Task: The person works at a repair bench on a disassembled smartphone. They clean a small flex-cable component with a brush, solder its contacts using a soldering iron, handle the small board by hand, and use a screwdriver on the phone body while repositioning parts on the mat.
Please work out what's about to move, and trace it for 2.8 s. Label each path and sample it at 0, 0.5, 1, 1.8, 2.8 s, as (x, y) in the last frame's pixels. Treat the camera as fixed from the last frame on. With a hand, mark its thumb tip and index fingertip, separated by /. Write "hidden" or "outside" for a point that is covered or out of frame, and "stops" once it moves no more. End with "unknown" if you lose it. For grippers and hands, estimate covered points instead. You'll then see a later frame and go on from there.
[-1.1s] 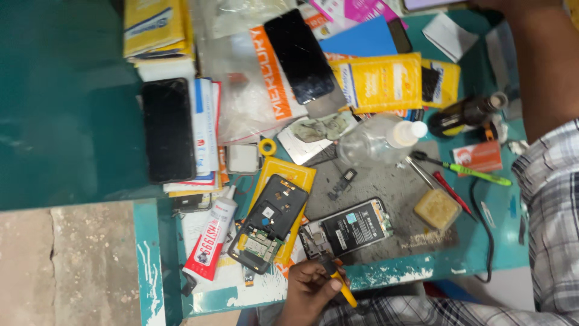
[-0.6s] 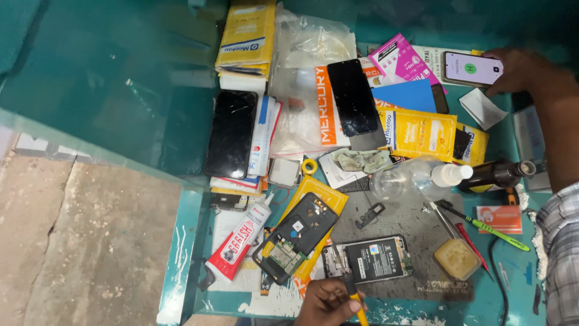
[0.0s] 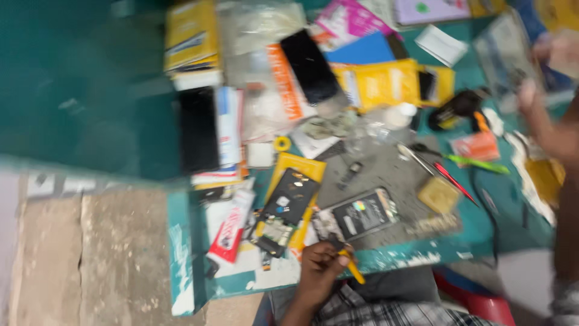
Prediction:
yellow and black screwdriver: (344, 256) (325, 259) (334, 255) (350, 256) (351, 258)
left hand: (346, 260)/(340, 261) (329, 266)/(330, 257) (337, 260)/(336, 254) (351, 261)/(350, 259) (353, 262)/(353, 259)
right hand: (500, 90)/(523, 54) (440, 238)/(447, 234) (438, 229)/(444, 229) (436, 219)/(440, 223) (435, 219)/(439, 224)

